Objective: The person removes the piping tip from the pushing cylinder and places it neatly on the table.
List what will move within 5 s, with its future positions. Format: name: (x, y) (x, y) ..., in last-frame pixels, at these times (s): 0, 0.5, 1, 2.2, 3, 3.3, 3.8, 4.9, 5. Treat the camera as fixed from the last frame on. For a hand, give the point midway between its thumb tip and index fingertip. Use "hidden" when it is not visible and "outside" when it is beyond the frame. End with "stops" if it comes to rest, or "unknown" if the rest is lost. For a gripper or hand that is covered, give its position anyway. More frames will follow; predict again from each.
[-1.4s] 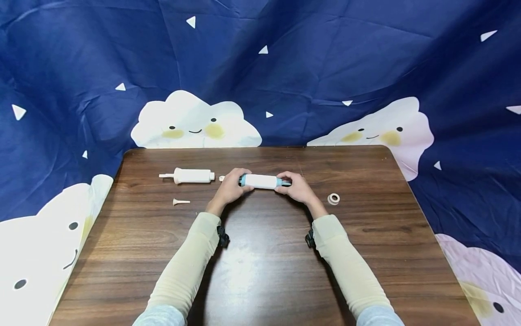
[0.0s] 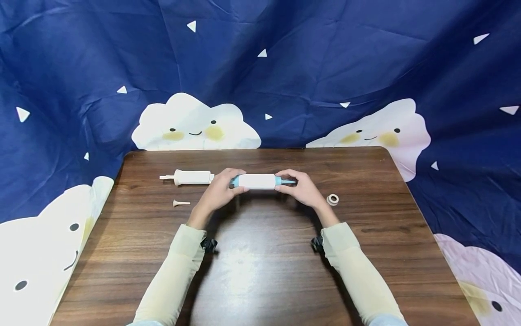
white piping cylinder with blue plunger: (252, 181) (249, 180) (247, 180) (246, 180) (245, 181) (245, 181) (245, 180) (238, 183) (234, 181)
left hand: (253, 181) (249, 179) (247, 180) (246, 179) (245, 180) (245, 180) (244, 180) (237, 182) (234, 181)

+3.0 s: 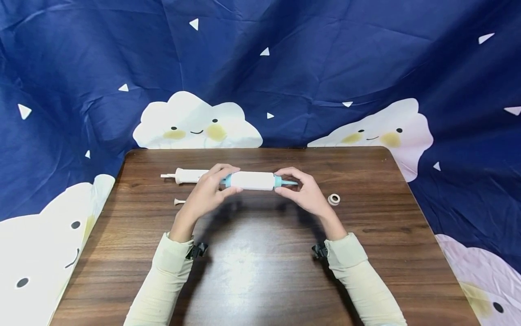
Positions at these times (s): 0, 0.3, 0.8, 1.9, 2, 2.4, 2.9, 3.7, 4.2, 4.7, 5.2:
white piping cylinder with blue plunger: (247, 180) (246, 180) (247, 180) (240, 182) (236, 181) (226, 178) (209, 171) (191, 160) (193, 157) (195, 160) (196, 162)
blue screw collar ring: (278, 181) (277, 180) (278, 181) (283, 184) (284, 184) (284, 184) (291, 183) (294, 184) stops
blue piping tip: (289, 183) (289, 183) (289, 183) (293, 187) (294, 187) (294, 187) (300, 186) (304, 187) stops
left hand: (247, 179) (246, 179) (246, 179) (239, 181) (235, 181) (225, 178) (208, 172) (190, 161) (191, 158) (193, 159) (194, 161)
right hand: (282, 182) (283, 181) (283, 182) (288, 184) (289, 184) (290, 184) (296, 183) (300, 183) stops

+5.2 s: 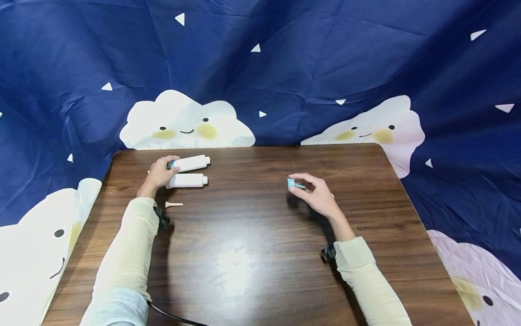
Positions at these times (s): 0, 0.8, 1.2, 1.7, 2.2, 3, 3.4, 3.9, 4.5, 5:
blue screw collar ring: (291, 183) (289, 183) (288, 182) (285, 180) (284, 178) (275, 181) (267, 181) (259, 181) (257, 183) (253, 183)
left hand: (185, 162) (182, 161) (182, 161) (186, 157) (201, 160) (230, 169) (244, 175) (257, 182) (263, 186) (259, 185)
right hand: (296, 183) (295, 182) (294, 181) (291, 180) (290, 178) (281, 181) (275, 180) (267, 182) stops

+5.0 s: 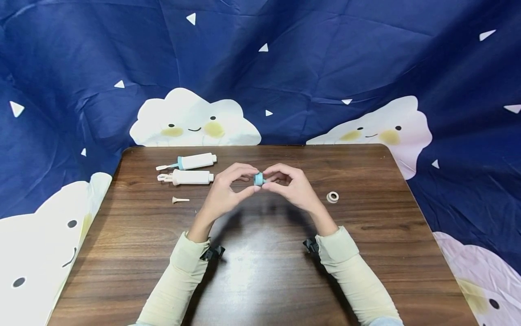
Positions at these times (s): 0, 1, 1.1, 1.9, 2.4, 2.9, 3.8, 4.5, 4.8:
blue piping tip: hidden (268, 176) (268, 176) (260, 179) (255, 181) stops
right hand: (270, 180) (280, 177) (280, 177) (277, 180) (274, 182) (272, 180) (267, 181) (270, 180) (272, 179)

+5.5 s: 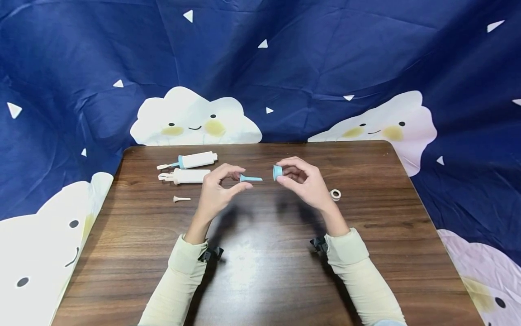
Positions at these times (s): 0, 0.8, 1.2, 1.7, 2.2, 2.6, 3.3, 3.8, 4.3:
blue screw collar ring: (278, 172) (295, 172) (308, 171) (324, 170) (328, 172) (328, 173) (329, 177) (331, 180) (330, 182)
blue piping tip: (250, 178) (236, 180) (220, 180) (200, 183) (189, 186) (185, 190) (180, 195) (181, 199) (181, 203)
left hand: (254, 180) (239, 178) (223, 178) (201, 180) (190, 183) (184, 187) (180, 191) (179, 198) (180, 201)
right hand: (284, 172) (302, 172) (315, 171) (331, 169) (334, 170) (334, 171) (334, 174) (335, 178) (334, 179)

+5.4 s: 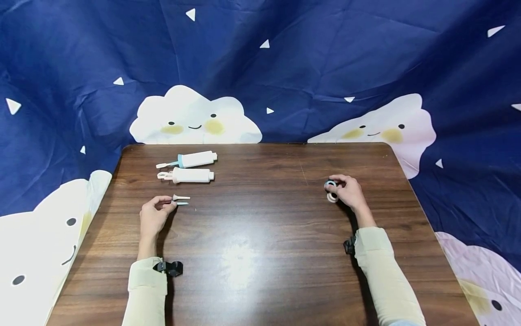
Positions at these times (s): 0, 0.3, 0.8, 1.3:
right hand: (334, 182) (336, 180) (333, 175) (321, 171)

